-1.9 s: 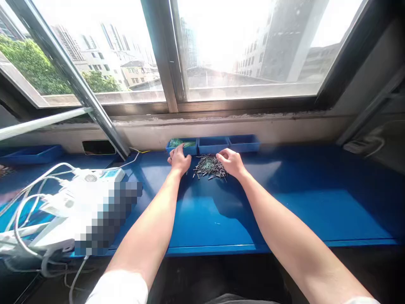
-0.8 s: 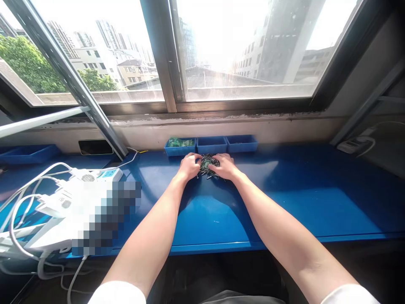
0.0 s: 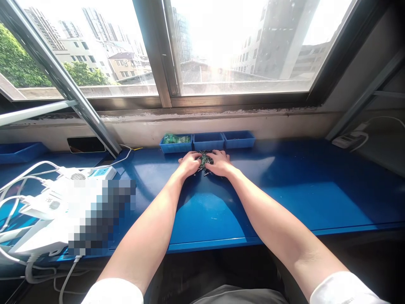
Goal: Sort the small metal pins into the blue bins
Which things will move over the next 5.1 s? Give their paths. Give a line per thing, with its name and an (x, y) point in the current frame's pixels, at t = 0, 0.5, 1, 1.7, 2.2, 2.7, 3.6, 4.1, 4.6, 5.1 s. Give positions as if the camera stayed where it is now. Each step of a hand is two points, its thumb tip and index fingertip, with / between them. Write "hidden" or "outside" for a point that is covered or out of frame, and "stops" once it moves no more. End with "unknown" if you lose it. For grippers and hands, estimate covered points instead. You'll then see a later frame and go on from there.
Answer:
small green plastic bag: (204, 160) (207, 159) (203, 153) (205, 152) (190, 135) (181, 138) hidden hidden hidden hidden
left hand: (200, 160)/(204, 157) (204, 159)/(205, 155) (201, 151)/(199, 148) (204, 154)/(203, 150) (188, 140)/(184, 139) (177, 146)/(175, 142) (211, 163)/(207, 155) (206, 160)/(199, 152) (207, 161)/(202, 154) (205, 159)/(200, 152)
right hand: (206, 164)/(206, 154) (207, 164)/(207, 154) (205, 159)/(209, 149) (209, 152)/(210, 151) (212, 147)/(214, 146) (214, 150)/(214, 150) (206, 157)/(207, 156) (214, 157)/(217, 148) (211, 157)/(216, 149) (210, 157)/(217, 149)

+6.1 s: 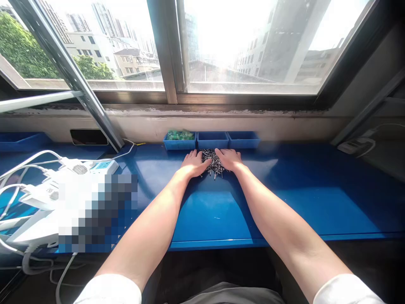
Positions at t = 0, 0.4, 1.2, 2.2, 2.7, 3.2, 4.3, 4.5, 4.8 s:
left hand: (212, 160)/(203, 153) (205, 154)/(204, 151) (207, 155)/(208, 157) (209, 152)/(212, 154) (211, 152)/(212, 154) (206, 152)/(209, 156) (206, 152)/(209, 153) stops
right hand: (216, 150)/(218, 154) (209, 155)/(217, 150) (213, 156)/(213, 157) (216, 145)/(218, 152) (218, 143)/(221, 159) (228, 138)/(216, 150) (227, 140)/(215, 149) (222, 143)/(213, 150) (222, 143)/(213, 149)

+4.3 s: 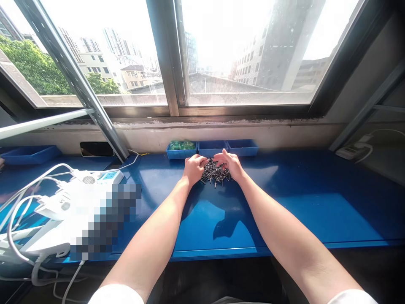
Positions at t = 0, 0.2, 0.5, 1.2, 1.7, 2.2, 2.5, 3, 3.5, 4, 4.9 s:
small metal pin: (214, 161) (213, 161) (213, 160) (236, 145) hidden hidden hidden hidden hidden hidden hidden
small metal pin: hidden hidden hidden hidden hidden hidden hidden hidden hidden (209, 161) (232, 148)
left hand: (206, 160)/(209, 162) (206, 160)/(208, 161) (206, 159)/(209, 160) (199, 159)/(198, 155) (200, 161)/(200, 158) (200, 162)/(201, 158) (201, 163)/(201, 161) (202, 163)/(202, 161) (210, 161)/(210, 157) (211, 157)/(207, 152) (194, 152)/(192, 152)
right hand: (225, 149)/(214, 158) (221, 152)/(213, 158) (221, 152)/(213, 157) (241, 145)/(238, 145) (242, 145)/(237, 146) (240, 146)/(235, 147) (223, 160)/(223, 158) (216, 167)/(220, 163) (210, 167)/(206, 153) (209, 163)/(210, 163) (234, 152)/(232, 151)

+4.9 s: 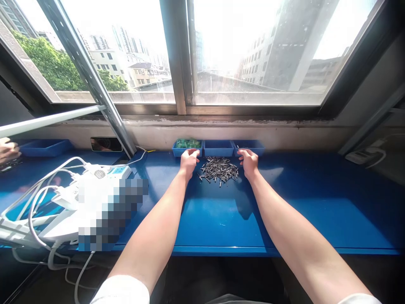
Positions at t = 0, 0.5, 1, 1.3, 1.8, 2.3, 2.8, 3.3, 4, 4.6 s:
left hand: (200, 151)/(198, 151) (197, 152)/(196, 152) (199, 153)/(198, 152) (200, 156)/(199, 155) (216, 165)/(211, 162) (213, 161)/(212, 160) (215, 162)/(217, 156) (218, 159)/(219, 154) (219, 154)/(216, 155) (199, 156)/(197, 155)
right hand: (240, 152)/(238, 151) (241, 152)/(239, 148) (242, 153)/(244, 146) (237, 157)/(236, 156) (224, 164)/(223, 164) (224, 164)/(224, 165) (224, 160)/(224, 163) (222, 154)/(223, 162) (226, 157)/(221, 159) (250, 146)/(241, 149)

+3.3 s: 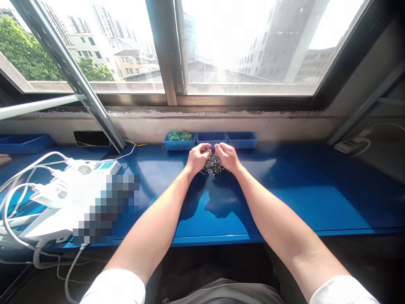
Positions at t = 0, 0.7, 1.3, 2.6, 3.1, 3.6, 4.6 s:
few small metal pins: hidden hidden hidden hidden hidden (212, 150) (222, 140)
left hand: (210, 151)/(211, 146) (211, 146)/(209, 147) (192, 149)/(189, 148) (209, 160)/(204, 157) (208, 154)/(206, 150) (214, 157)/(216, 154) (191, 141)/(191, 144)
right hand: (215, 146)/(216, 154) (218, 149)/(213, 151) (243, 137)/(234, 141) (218, 155)/(219, 155) (219, 152)/(218, 155) (212, 146)/(216, 157) (227, 144)/(223, 143)

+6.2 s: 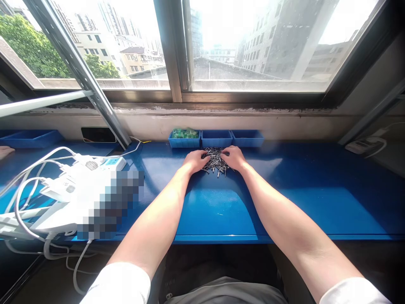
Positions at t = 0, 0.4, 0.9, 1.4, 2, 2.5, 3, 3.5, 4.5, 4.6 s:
left hand: (211, 158)/(208, 154) (208, 156)/(208, 153) (214, 154)/(216, 150) (214, 153)/(217, 152) (209, 150)/(211, 145) (202, 150)/(204, 145) (203, 152)/(205, 148) (214, 159)/(211, 152) (215, 154)/(215, 149) (216, 156)/(219, 150)
right hand: (221, 154)/(221, 155) (217, 157)/(221, 162) (218, 149)/(217, 153) (217, 149)/(220, 154) (224, 147)/(222, 148) (238, 144)/(238, 137) unknown

